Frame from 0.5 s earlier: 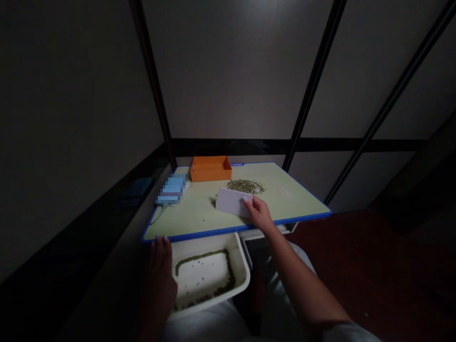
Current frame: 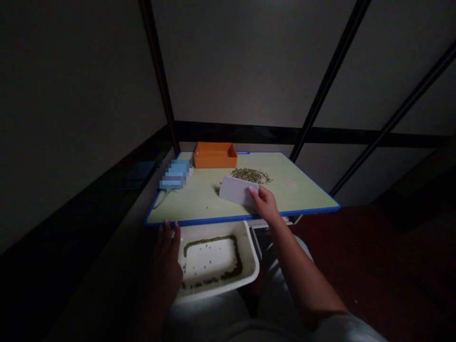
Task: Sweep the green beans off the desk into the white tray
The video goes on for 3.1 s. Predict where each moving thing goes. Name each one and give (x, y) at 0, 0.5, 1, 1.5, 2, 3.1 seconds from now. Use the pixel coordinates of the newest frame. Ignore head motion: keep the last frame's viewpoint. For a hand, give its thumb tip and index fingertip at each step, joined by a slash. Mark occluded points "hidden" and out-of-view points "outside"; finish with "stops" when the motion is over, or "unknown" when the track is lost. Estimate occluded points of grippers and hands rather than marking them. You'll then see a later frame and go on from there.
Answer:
white plastic scraper: (239, 192) (235, 193) (235, 194) (238, 198) (217, 198) (186, 217)
left hand: (171, 257)/(177, 226) (186, 245)/(175, 223) (188, 245)/(175, 222) (187, 246)/(175, 223) (187, 246)/(175, 223) (180, 253)/(185, 233)
right hand: (249, 188)/(247, 195) (246, 192)/(245, 197) (246, 192)/(243, 194) (249, 196)/(246, 203) (229, 196)/(227, 201) (189, 234)/(187, 222)

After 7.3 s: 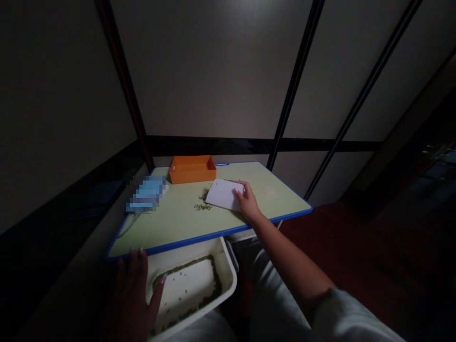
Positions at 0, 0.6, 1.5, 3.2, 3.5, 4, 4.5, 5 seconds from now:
white plastic scraper: (225, 195) (225, 196) (223, 197) (230, 202) stops

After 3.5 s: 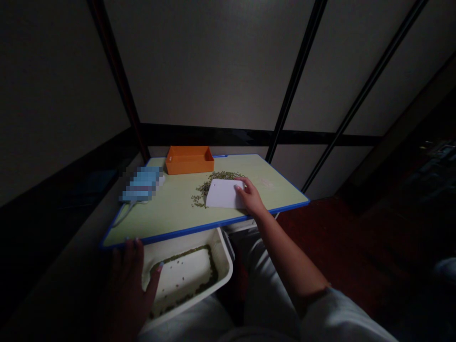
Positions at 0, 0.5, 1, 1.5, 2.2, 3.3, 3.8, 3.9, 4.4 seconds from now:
white plastic scraper: (225, 194) (226, 194) (226, 194) (226, 195) (234, 195) (228, 204) (238, 201) (233, 202) (226, 206)
right hand: (234, 186)/(234, 181) (237, 187)/(236, 181) (236, 187)/(235, 181) (235, 187)/(234, 182) (243, 188)/(243, 183) (242, 197)/(241, 191) (252, 197)/(252, 188) (248, 200)/(249, 188) (234, 210)/(228, 200)

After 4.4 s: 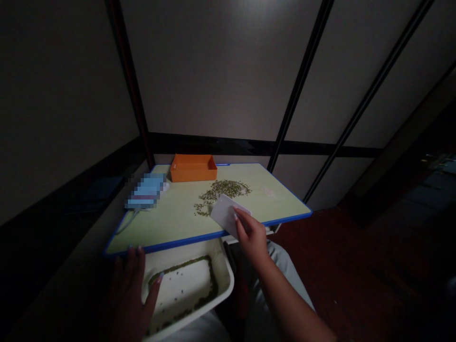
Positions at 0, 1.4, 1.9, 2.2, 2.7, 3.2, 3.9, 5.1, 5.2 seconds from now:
white plastic scraper: (229, 216) (229, 212) (258, 193) (267, 187) (232, 201) (228, 204) stops
right hand: (237, 220)/(232, 210) (227, 231)/(220, 224) (261, 208)/(253, 202) (271, 199)/(271, 180) (242, 198)/(243, 189) (238, 200)/(239, 192) stops

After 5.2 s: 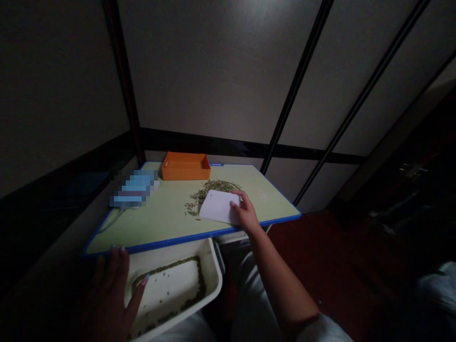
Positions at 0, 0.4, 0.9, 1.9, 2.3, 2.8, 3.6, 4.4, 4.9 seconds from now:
white plastic scraper: (220, 207) (216, 208) (210, 213) (210, 219) (220, 204) (220, 206) (218, 205) (217, 208) (217, 208)
right hand: (230, 203)/(231, 194) (225, 206)/(227, 196) (220, 212)/(221, 201) (219, 219)/(217, 202) (230, 202)/(234, 199) (229, 203)/(228, 200) (225, 203)/(225, 203) stops

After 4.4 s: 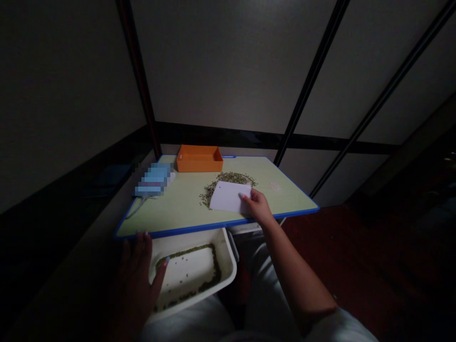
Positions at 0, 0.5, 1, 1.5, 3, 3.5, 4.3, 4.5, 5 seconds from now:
white plastic scraper: (230, 198) (230, 198) (227, 201) (224, 206) (224, 208) (240, 201) (229, 249) (228, 253) (223, 255)
left hand: (161, 261)/(149, 236) (161, 261)/(148, 236) (162, 262)/(148, 235) (162, 262)/(149, 236) (162, 262)/(148, 236) (162, 262)/(150, 236) (154, 265)/(141, 241) (161, 266)/(150, 240) (151, 258)/(140, 237)
right hand: (239, 194)/(238, 193) (237, 196)/(237, 195) (235, 200)/(235, 201) (233, 205)/(233, 203) (234, 206)/(234, 206) (252, 202)/(249, 199) (241, 247)/(235, 242) (240, 249)/(235, 245) (237, 250)/(226, 248)

